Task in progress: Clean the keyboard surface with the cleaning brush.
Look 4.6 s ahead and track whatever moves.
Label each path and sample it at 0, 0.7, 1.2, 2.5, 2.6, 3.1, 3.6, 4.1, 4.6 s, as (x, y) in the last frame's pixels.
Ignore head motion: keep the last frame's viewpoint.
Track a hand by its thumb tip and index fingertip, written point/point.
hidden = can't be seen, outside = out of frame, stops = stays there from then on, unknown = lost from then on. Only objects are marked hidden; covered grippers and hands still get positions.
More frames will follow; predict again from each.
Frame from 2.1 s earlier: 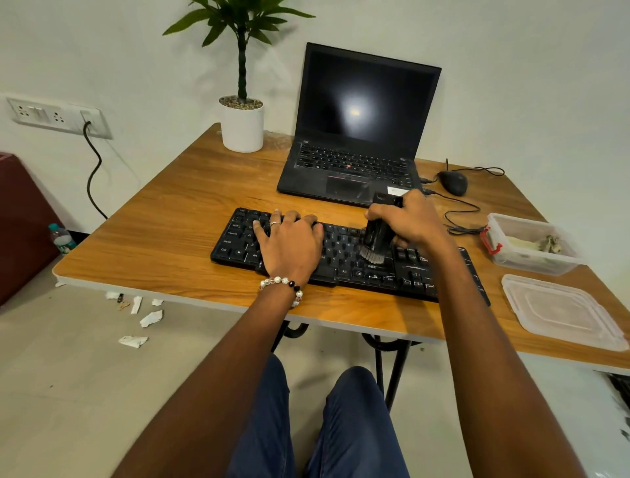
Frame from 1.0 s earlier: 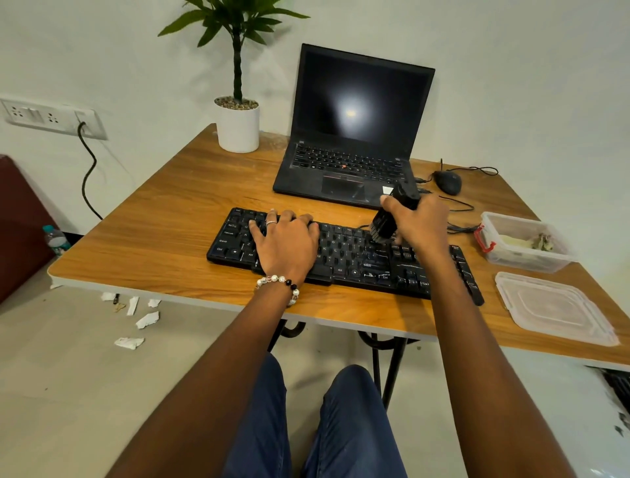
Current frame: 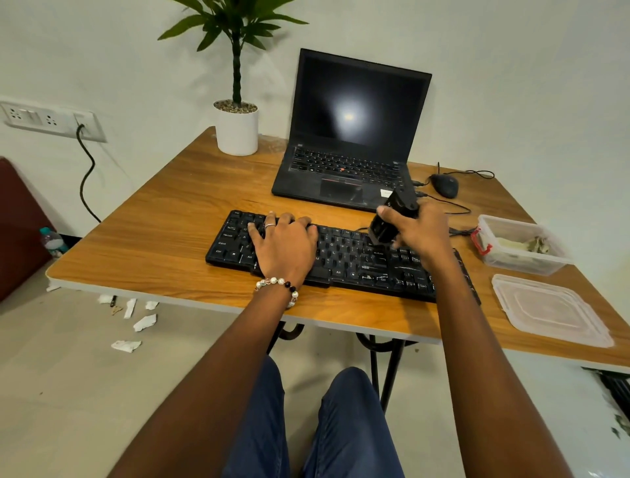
black cleaning brush: (392, 216) (390, 235) (397, 236) (377, 236) (377, 227) (372, 221) (362, 232) (360, 235) (388, 230)
right hand: (382, 208)/(390, 215) (376, 222)/(388, 229) (387, 217)/(397, 226) (365, 217)/(380, 227) (365, 208)/(378, 213) (363, 204)/(374, 210) (352, 210)/(363, 218) (349, 213)/(360, 222) (372, 225)/(385, 229)

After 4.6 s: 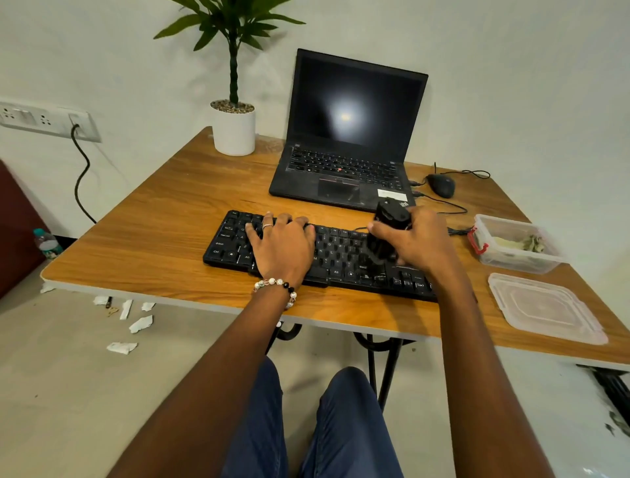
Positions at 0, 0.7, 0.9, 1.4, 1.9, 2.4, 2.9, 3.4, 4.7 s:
black cleaning brush: (386, 230) (396, 245) (389, 241) (401, 254) (404, 259) (391, 260) (378, 256) (370, 236) (383, 237)
right hand: (370, 225)/(383, 228) (382, 234)/(395, 237) (377, 229)/(385, 240) (390, 240)/(397, 254) (390, 242)/(404, 253) (377, 243)/(389, 249) (365, 238)/(378, 248) (358, 219)/(369, 237) (374, 224)/(381, 233)

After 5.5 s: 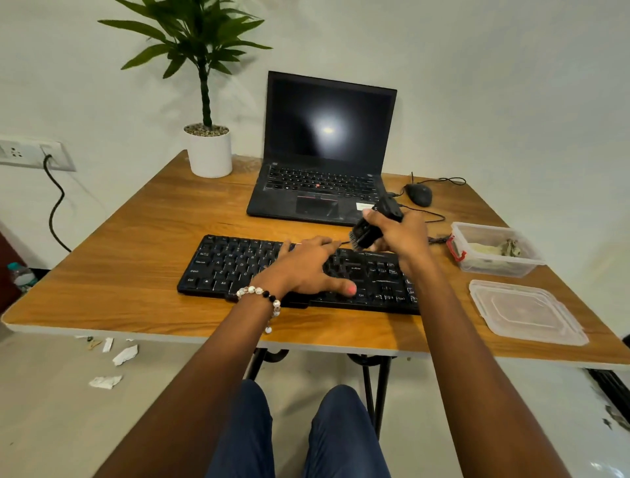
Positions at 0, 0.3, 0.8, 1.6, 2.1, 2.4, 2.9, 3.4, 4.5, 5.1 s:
black cleaning brush: (375, 223) (395, 223) (391, 225) (390, 234) (408, 232) (386, 239) (385, 250) (404, 240) (416, 245) (414, 238)
left hand: (356, 287)/(340, 237) (354, 305)/(335, 236) (356, 304)/(335, 234) (359, 305)/(340, 241) (358, 304)/(339, 240) (358, 304)/(340, 240) (358, 304)/(339, 240) (364, 307)/(349, 241) (369, 309)/(352, 241) (370, 309)/(353, 241)
right hand: (366, 213)/(373, 220) (382, 217)/(394, 222) (380, 217)/(389, 222) (385, 219)/(390, 227) (401, 218)/(412, 231) (381, 223)/(387, 230) (375, 239)/(385, 244) (392, 231)/(402, 238) (401, 235)/(415, 244) (403, 223)/(418, 231)

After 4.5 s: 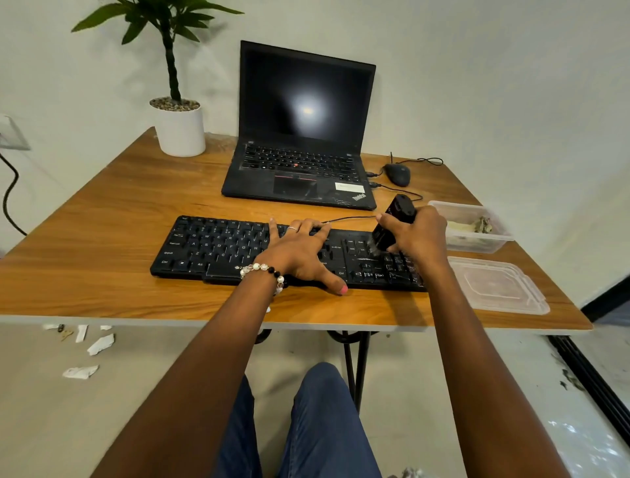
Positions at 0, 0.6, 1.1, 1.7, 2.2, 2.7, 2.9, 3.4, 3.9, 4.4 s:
black cleaning brush: (393, 223) (391, 215) (372, 212) (364, 219) (363, 230) (381, 215) (391, 222) (373, 227) (373, 227) (384, 230)
right hand: (379, 213)/(392, 221) (380, 200)/(395, 208) (363, 199)/(372, 208) (353, 208)/(364, 218) (351, 218)/(365, 221) (369, 221)/(378, 213) (379, 221)/(389, 219) (362, 222)/(371, 230) (364, 219)/(374, 227) (369, 221)/(383, 227)

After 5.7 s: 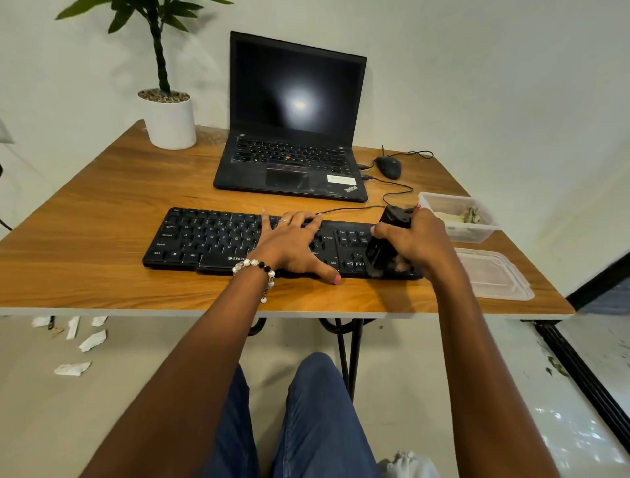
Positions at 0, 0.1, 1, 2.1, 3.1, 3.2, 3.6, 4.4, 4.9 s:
black cleaning brush: (386, 239) (388, 246) (378, 235) (362, 229) (378, 233) (369, 230) (389, 230) (405, 209) (411, 200)
left hand: (341, 277)/(323, 212) (340, 276)/(323, 212) (341, 275)/(323, 211) (340, 276)/(323, 212) (340, 276)/(323, 212) (340, 276)/(323, 212) (341, 277)/(323, 212) (368, 274)/(352, 213) (369, 274)/(352, 214)
right hand: (372, 227)/(389, 229) (374, 230)/(389, 229) (367, 219)/(379, 223) (351, 218)/(361, 222) (365, 219)/(378, 227) (358, 217)/(367, 229) (377, 219)/(388, 226) (395, 200)/(404, 206) (398, 195)/(409, 199)

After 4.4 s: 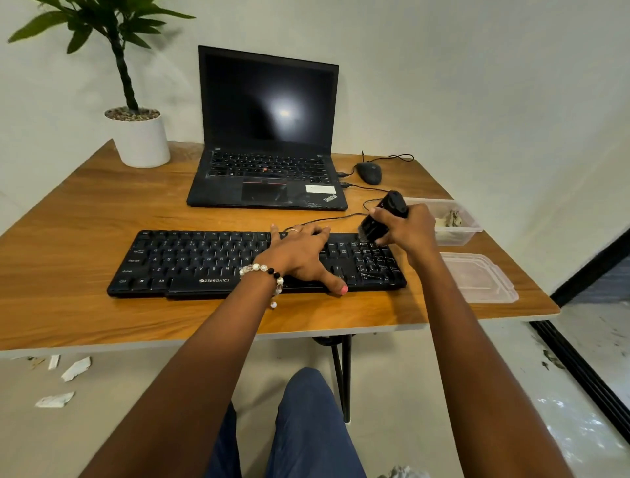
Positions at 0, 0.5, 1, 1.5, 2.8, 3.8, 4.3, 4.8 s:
black cleaning brush: (383, 217) (388, 207) (369, 219) (380, 223) (391, 235) (401, 239) (377, 245) (404, 251)
right hand: (371, 209)/(382, 214) (374, 203)/(387, 206) (361, 213)/(371, 217) (370, 214)/(385, 219) (379, 224)/(394, 227) (388, 225)/(404, 232) (367, 234)/(381, 236) (394, 238)/(407, 238)

